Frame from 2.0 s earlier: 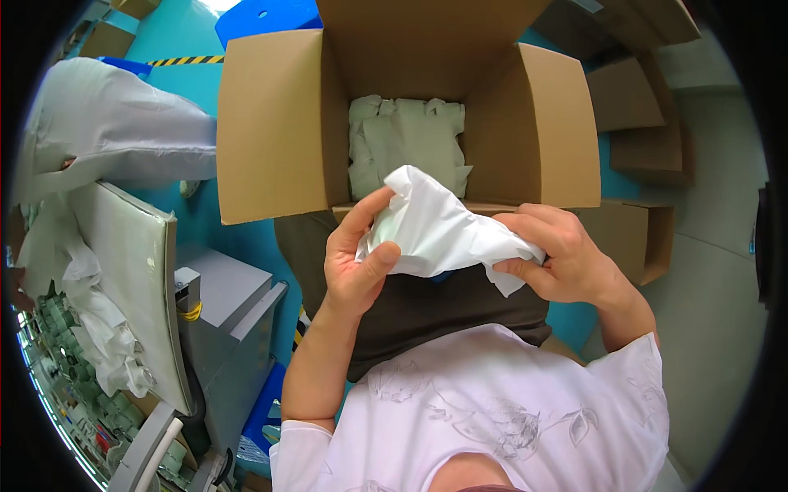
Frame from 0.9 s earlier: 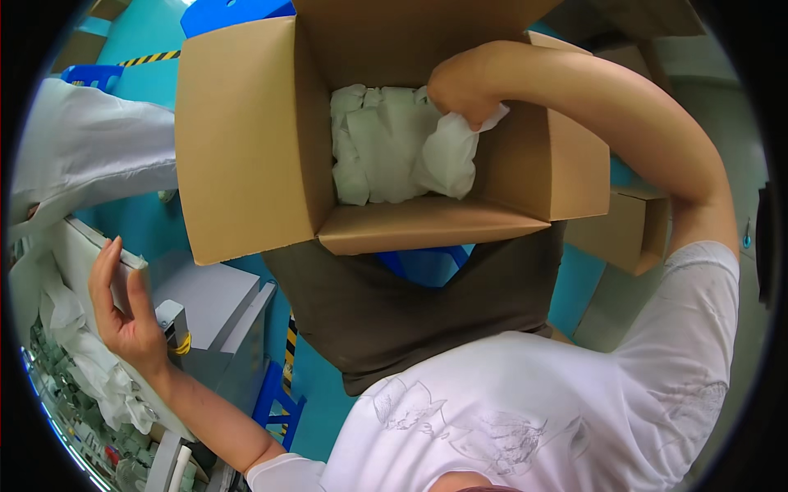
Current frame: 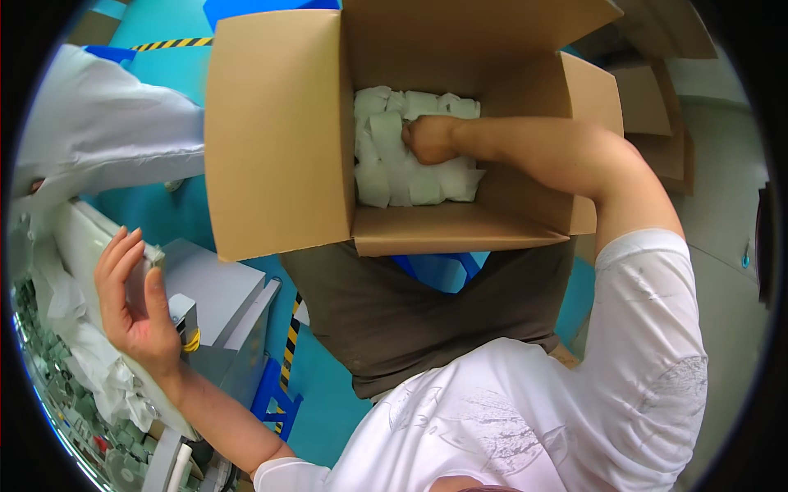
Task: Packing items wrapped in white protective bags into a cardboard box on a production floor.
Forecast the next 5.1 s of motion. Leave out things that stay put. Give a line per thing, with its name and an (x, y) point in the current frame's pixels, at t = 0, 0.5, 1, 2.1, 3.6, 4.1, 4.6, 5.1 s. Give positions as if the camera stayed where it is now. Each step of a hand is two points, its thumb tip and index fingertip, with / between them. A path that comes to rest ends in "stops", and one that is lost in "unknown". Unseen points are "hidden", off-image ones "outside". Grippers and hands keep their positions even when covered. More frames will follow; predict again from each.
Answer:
item in white protective bag: hidden (68, 354) (81, 328) (176, 269) (461, 189) (463, 175) (462, 158) (457, 158)
left hand: (149, 266)/(138, 243) (155, 317)/(153, 329) (75, 326)/(111, 334) (112, 324)/(77, 292) (106, 290)/(110, 269) (106, 280)/(115, 262) (105, 275)/(117, 263) (114, 269)/(120, 263)
right hand: (427, 149)/(422, 138) (457, 211)/(446, 198) (476, 218)/(477, 215) (519, 244)/(544, 195) (460, 181)/(460, 173) (459, 185)/(456, 178) (464, 182)/(461, 176) (469, 192)/(461, 188)

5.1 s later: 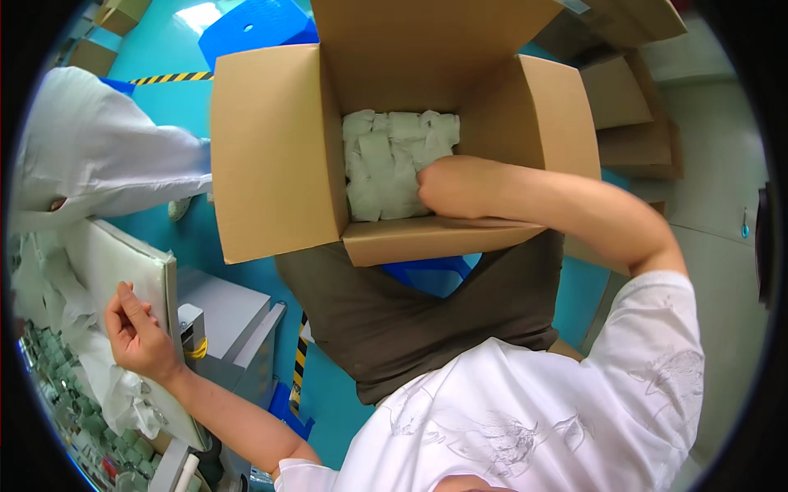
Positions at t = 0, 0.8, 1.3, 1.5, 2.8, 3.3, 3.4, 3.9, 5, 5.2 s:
item in white protective bag: hidden (94, 358) (103, 364) (110, 387) (468, 178) (459, 189) (456, 191) (459, 187) (452, 182) (452, 182)
left hand: (123, 289)/(128, 285) (109, 318)/(107, 348) (83, 364)/(104, 379) (110, 429)/(132, 426) (110, 252)/(114, 240) (115, 259)/(126, 257) (117, 258)/(128, 259) (117, 241)/(134, 259) (108, 263)/(126, 265) (110, 277)/(120, 274)
right hand: (447, 201)/(439, 199) (462, 243)/(463, 223) (455, 256)/(455, 230) (454, 255)/(452, 228) (436, 143)/(448, 134) (449, 160)/(454, 158) (448, 161)/(453, 162) (444, 160)/(445, 158) (374, 124)/(384, 123) (390, 120)/(400, 115)

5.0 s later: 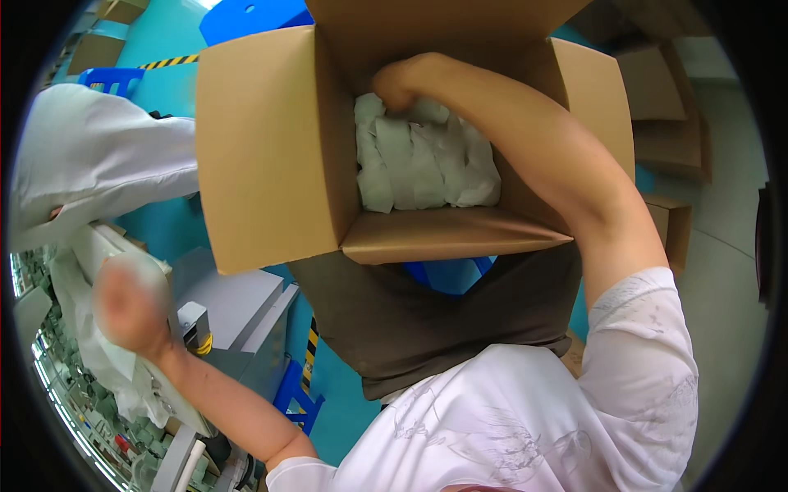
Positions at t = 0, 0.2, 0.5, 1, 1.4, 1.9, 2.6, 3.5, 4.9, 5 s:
item in white protective bag: (108, 351) (108, 351) (108, 351) (111, 307) (122, 324) (231, 369) (406, 71) (487, 218) (380, 106) (378, 106)
left hand: (109, 267)/(128, 267) (113, 279)/(122, 275) (122, 327)/(122, 333) (92, 298)/(109, 303) (99, 326)/(112, 318) (295, 378)/(259, 356) (124, 262)/(118, 251) (417, 239)/(445, 189) (139, 287)/(138, 282) (138, 287)/(139, 283)
right hand: (388, 106)/(399, 104) (401, 104)/(413, 99) (524, 229)/(515, 223) (474, 245)/(470, 238) (472, 259)/(465, 250) (330, 387)/(263, 364) (441, 123)/(440, 94) (519, 230)/(492, 202) (401, 112)/(392, 103) (401, 112)/(396, 105)

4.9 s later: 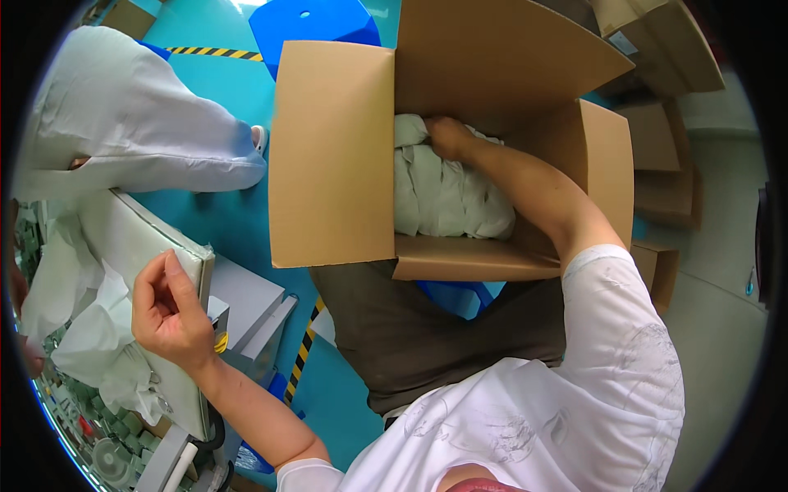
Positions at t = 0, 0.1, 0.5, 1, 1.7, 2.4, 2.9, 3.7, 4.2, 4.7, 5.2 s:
item in white protective bag: (96, 335) (96, 335) (96, 335) (96, 335) (111, 310) (491, 346) (454, 124) (464, 135) (479, 139) stops
left hand: (169, 256)/(168, 251) (169, 256)/(169, 252) (169, 247)/(170, 246) (169, 258)/(164, 257) (117, 333)/(107, 323) (446, 331)/(448, 323) (198, 218)/(166, 192) (203, 215)/(190, 212) (263, 326)/(269, 327) (355, 290)/(349, 284) (361, 276)/(354, 263)
right hand: (435, 139)/(427, 130) (435, 140)/(430, 132) (462, 149)/(466, 145) (464, 152)/(469, 146) (529, 284)/(522, 277) (474, 324)/(485, 285) (484, 133)/(487, 127) (481, 147)/(479, 145) (503, 259)/(501, 233) (514, 246)/(512, 234) (502, 263)/(496, 244)

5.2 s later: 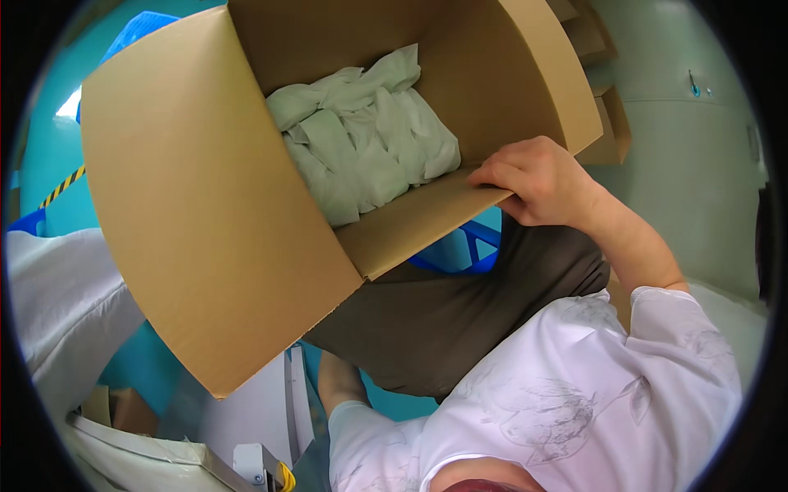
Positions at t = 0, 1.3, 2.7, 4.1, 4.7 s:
white foam sheet: hidden (383, 87) (387, 111) stops
item in white protective bag: hidden hidden hidden (619, 345) (715, 311)
left hand: (342, 285)/(327, 277) (359, 165)/(397, 120) (388, 118)/(385, 95) (521, 347)/(499, 318) (574, 282)/(552, 254)
right hand: (496, 193)/(483, 178) (456, 210)/(450, 199) (470, 201)/(449, 168) (546, 244)/(479, 246) (568, 228)/(528, 232)

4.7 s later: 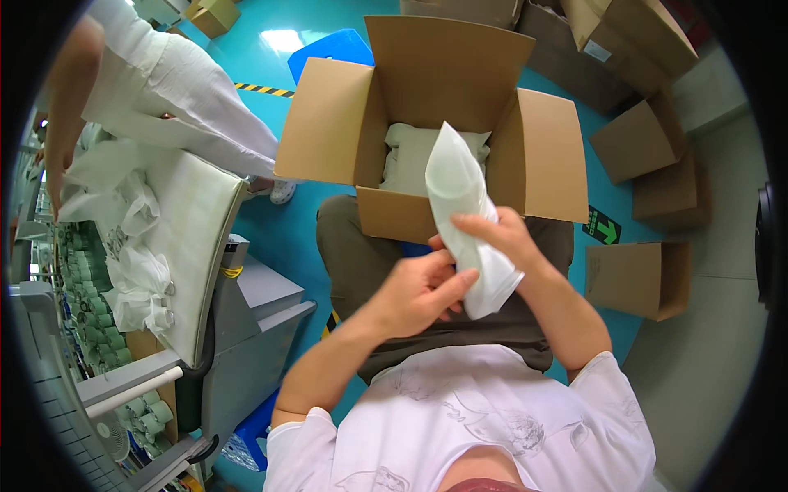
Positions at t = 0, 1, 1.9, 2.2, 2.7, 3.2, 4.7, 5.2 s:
item in white protective bag: (468, 221) (387, 142) (391, 142) stops
item in white protective bag: hidden (134, 225) (134, 225) (134, 225) (134, 225) (149, 217) (442, 164) (425, 158)
left hand: (459, 270)/(459, 251) (224, 178)/(220, 186) (226, 170)/(221, 178) (228, 163)/(223, 173) (225, 172)/(223, 182) (139, 242)/(137, 223) (221, 171)/(212, 169) (224, 167)/(219, 170)
right hand: (457, 217)/(443, 221) (384, 150)/(396, 161) (396, 148)/(413, 153) (439, 189)/(438, 159) (447, 192)/(447, 179) (444, 210)/(452, 197) (469, 162)/(469, 152) (438, 145)/(439, 142)

